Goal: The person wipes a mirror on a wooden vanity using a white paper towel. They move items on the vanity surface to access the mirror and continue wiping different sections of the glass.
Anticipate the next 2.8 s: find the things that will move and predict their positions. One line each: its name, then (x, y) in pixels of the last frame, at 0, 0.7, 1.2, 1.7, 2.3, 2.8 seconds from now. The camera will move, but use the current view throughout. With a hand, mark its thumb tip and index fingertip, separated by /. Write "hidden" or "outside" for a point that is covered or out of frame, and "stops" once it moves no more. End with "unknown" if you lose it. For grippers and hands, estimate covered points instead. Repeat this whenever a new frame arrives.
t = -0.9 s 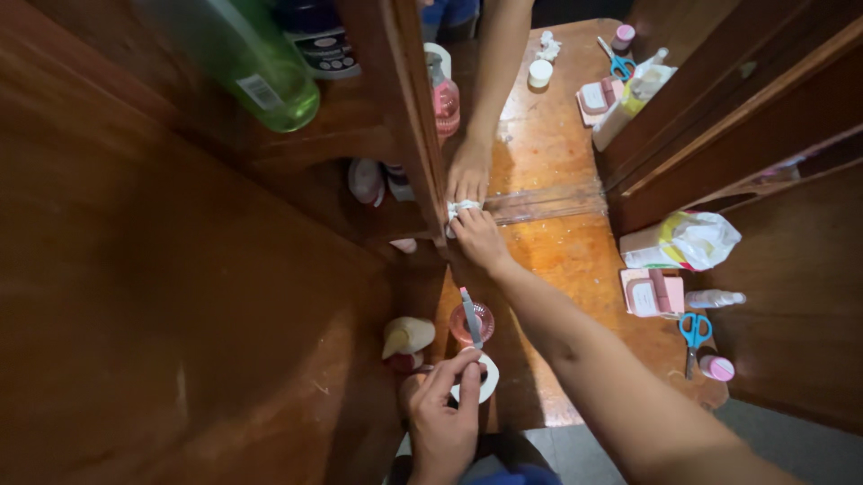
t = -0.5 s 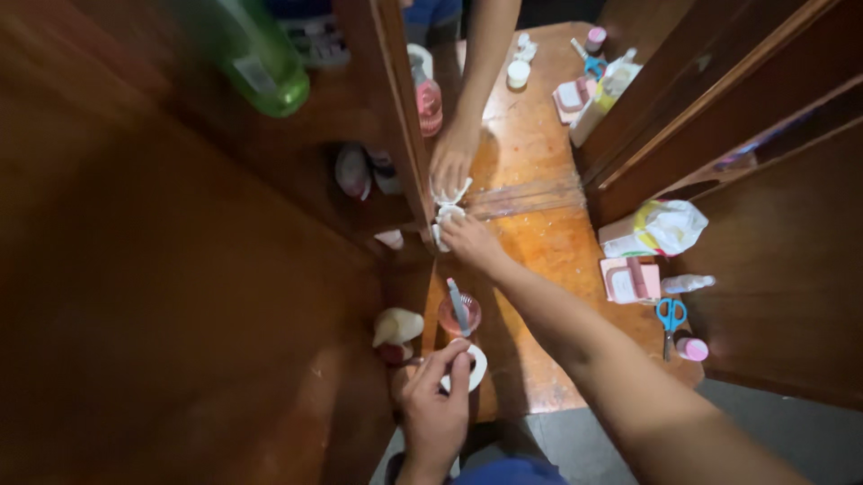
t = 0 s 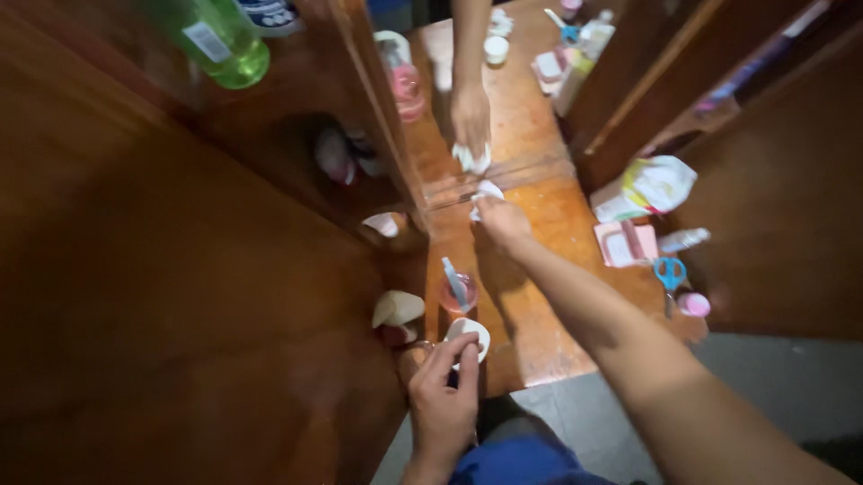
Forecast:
white paper towel: (485, 199) (574, 165) (580, 154) (574, 170) (558, 165) (511, 206)
left hand: (472, 353)/(472, 341) (489, 288)/(479, 269) (491, 244)/(481, 228) (523, 210)/(507, 187) (522, 219)/(504, 195) (492, 265)/(471, 234)
right hand: (484, 220)/(483, 210) (568, 175)/(568, 171) (580, 160)/(579, 153) (582, 167)/(583, 165) (561, 175)/(558, 173) (517, 212)/(504, 205)

